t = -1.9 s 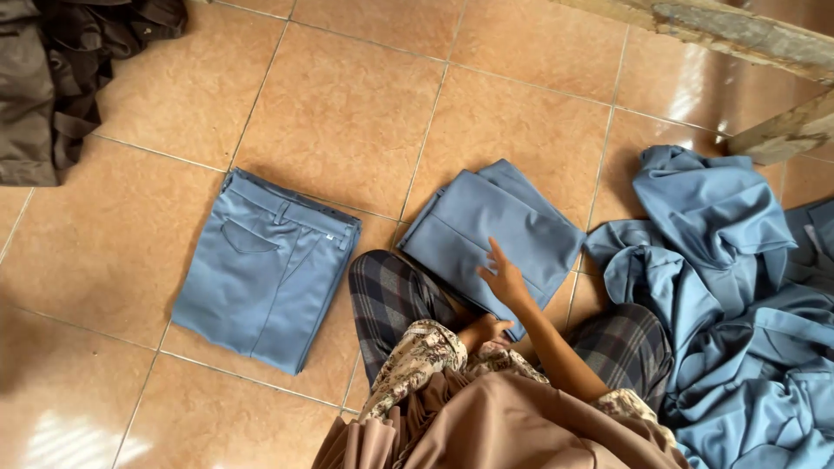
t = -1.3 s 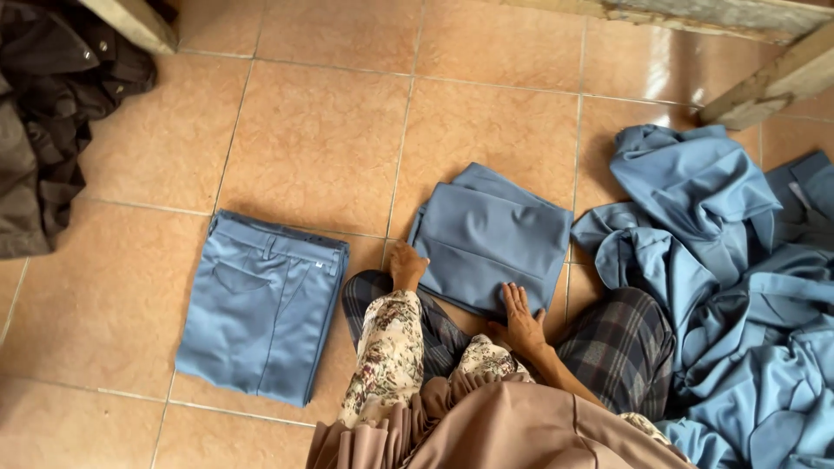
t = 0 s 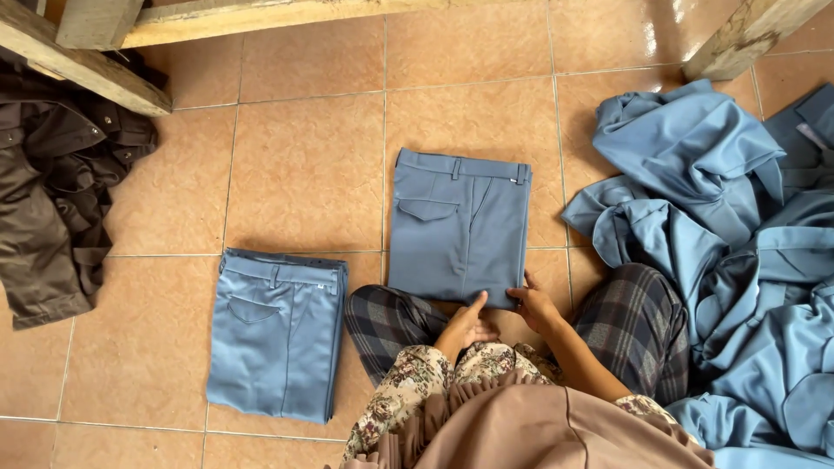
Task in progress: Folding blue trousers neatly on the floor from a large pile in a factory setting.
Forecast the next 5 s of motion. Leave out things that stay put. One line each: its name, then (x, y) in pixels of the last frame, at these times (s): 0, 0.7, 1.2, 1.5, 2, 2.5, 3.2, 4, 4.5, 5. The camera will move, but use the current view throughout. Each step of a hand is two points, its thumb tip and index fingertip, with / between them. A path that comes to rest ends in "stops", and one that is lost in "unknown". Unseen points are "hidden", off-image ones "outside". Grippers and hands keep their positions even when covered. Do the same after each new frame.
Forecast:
blue trousers: (460, 228) (456, 229) (453, 233) (455, 231) (456, 235) (472, 228) (386, 250) (304, 320) (285, 320) (285, 320)
left hand: (485, 287)/(482, 310) (480, 285)/(469, 293) (472, 291)/(454, 300) (469, 281)/(445, 290) (470, 287)/(443, 295) (484, 268)/(458, 266) (297, 347)/(281, 326) (273, 410)/(246, 414) (268, 379)/(237, 379) (304, 302)/(272, 295)
right hand: (508, 291)/(520, 267) (513, 298)/(520, 301) (509, 271)/(521, 268) (513, 263)/(516, 265) (519, 218)/(536, 204) (518, 224)/(540, 224) (404, 200)/(402, 183) (331, 298)/(339, 264) (304, 302)/(291, 276) (322, 285)/(300, 261)

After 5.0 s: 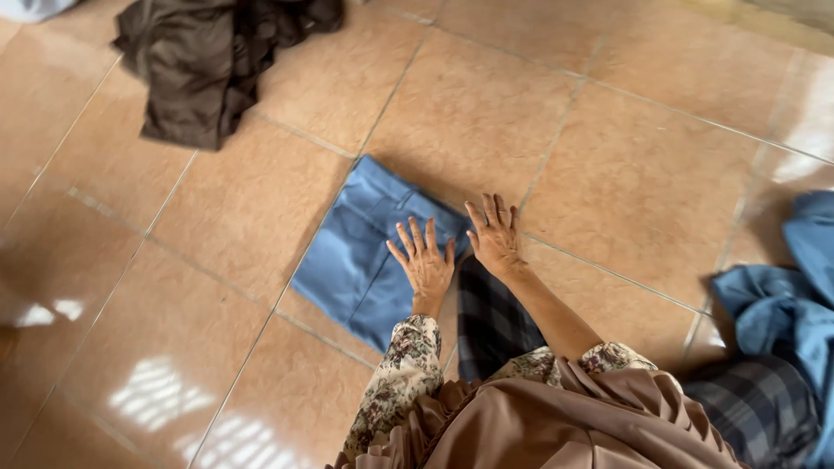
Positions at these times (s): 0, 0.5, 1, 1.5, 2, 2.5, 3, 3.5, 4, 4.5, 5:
left hand: (451, 239)/(430, 218) (627, 244)/(618, 213) (807, 393)/(830, 361) outside outside outside outside (768, 373)/(800, 361) outside outside/(814, 264) (772, 297)/(746, 313)
right hand: (470, 231)/(468, 200) (660, 260)/(683, 233) (819, 401)/outside outside outside outside outside outside outside outside (780, 364)/(811, 353)

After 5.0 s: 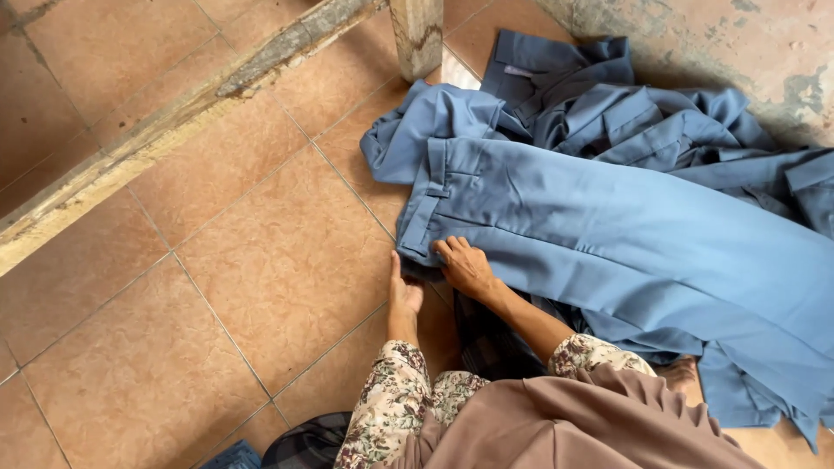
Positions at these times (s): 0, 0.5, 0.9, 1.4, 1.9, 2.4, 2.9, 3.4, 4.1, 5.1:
blue trousers: (625, 241) (622, 241) (555, 225) (447, 253) (384, 289) (375, 297) (302, 349) (306, 343) (293, 349) (311, 340)
left hand: (390, 245)/(409, 253) (403, 190)/(403, 202) (322, 250)/(329, 256) (231, 391)/(237, 397) (259, 443)/(267, 424) (308, 358)/(317, 367) (171, 459)/outside (281, 400)/(269, 426) (278, 408)/(270, 421) (281, 408)/(288, 413)
right hand: (442, 267)/(437, 248) (526, 276)/(530, 240) (488, 246)/(472, 230) (373, 312)/(367, 310) (335, 350)/(339, 349) (388, 354)/(366, 338) (380, 369)/(355, 355) (430, 291)/(448, 269) (392, 298)/(394, 285) (448, 270)/(456, 250)

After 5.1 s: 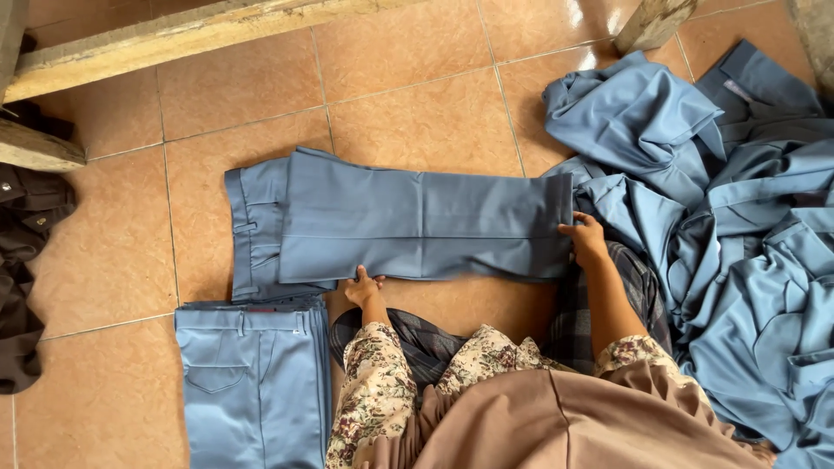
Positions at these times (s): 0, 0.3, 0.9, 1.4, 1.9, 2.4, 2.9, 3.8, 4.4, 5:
blue trousers: (404, 225) (401, 227) (402, 223) (397, 224) (411, 234) (378, 238) (379, 235) (436, 244) (432, 234) (410, 244)
left hand: (358, 265)/(359, 273) (346, 271)/(354, 277) (346, 259)/(343, 276) (424, 288)/(416, 245) (518, 330)/(520, 304) (486, 306)/(479, 319) (400, 304)/(385, 269) (485, 303)/(477, 312) (388, 276)/(353, 268) (378, 268)/(368, 271)
right hand: (562, 226)/(577, 213) (557, 227)/(568, 226) (552, 244)/(571, 232) (544, 223)/(558, 217) (548, 202)/(565, 167) (478, 244)/(488, 220) (500, 247)/(508, 221) (435, 281)/(433, 248) (483, 289)/(489, 251) (483, 299)/(465, 258)

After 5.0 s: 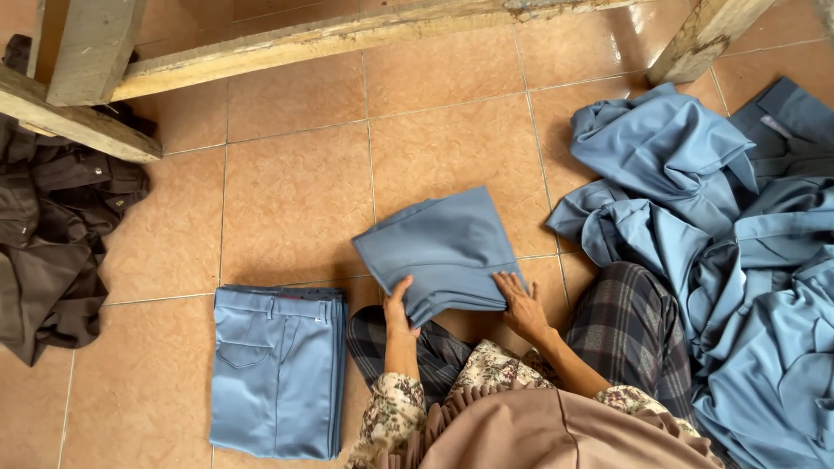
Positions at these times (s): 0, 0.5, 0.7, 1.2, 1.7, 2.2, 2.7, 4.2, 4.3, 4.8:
blue trousers: (443, 254) (449, 230) (463, 226) (460, 232) (461, 239) (480, 243) (483, 245) (471, 251) (466, 252) (462, 261)
left hand: (412, 272)/(401, 275) (443, 210)/(436, 200) (404, 257)/(397, 250) (412, 272)/(406, 267) (393, 255)/(389, 257) (411, 258)/(409, 265) (399, 256)/(400, 251) (411, 280)/(386, 274) (410, 279)/(392, 270) (466, 310)/(460, 313)
right hand: (510, 314)/(495, 272) (501, 279)/(517, 264) (528, 289)/(538, 271) (525, 287)/(529, 282) (536, 289)/(539, 286) (456, 323)/(470, 314) (462, 339)/(473, 334) (541, 290)/(551, 268) (533, 294)/(547, 271) (508, 309)/(513, 304)

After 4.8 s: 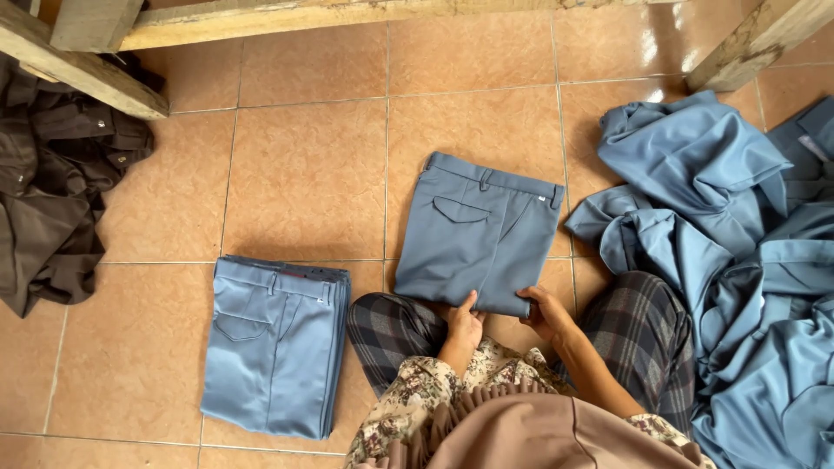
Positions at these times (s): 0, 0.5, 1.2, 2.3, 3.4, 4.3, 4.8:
blue trousers: (478, 237) (477, 267) (268, 306) (292, 321) (292, 321) hidden hidden
left hand: (475, 286)/(467, 289) (456, 296)/(437, 283) (240, 396)/(219, 397) (282, 383)/(239, 391) (482, 210)/(458, 186) (774, 357)/(800, 318) (780, 426)/outside
right hand: (519, 291)/(524, 287) (561, 233)/(555, 235) (342, 248)/(351, 232) (339, 293)/(334, 264) (518, 207)/(535, 186) outside outside

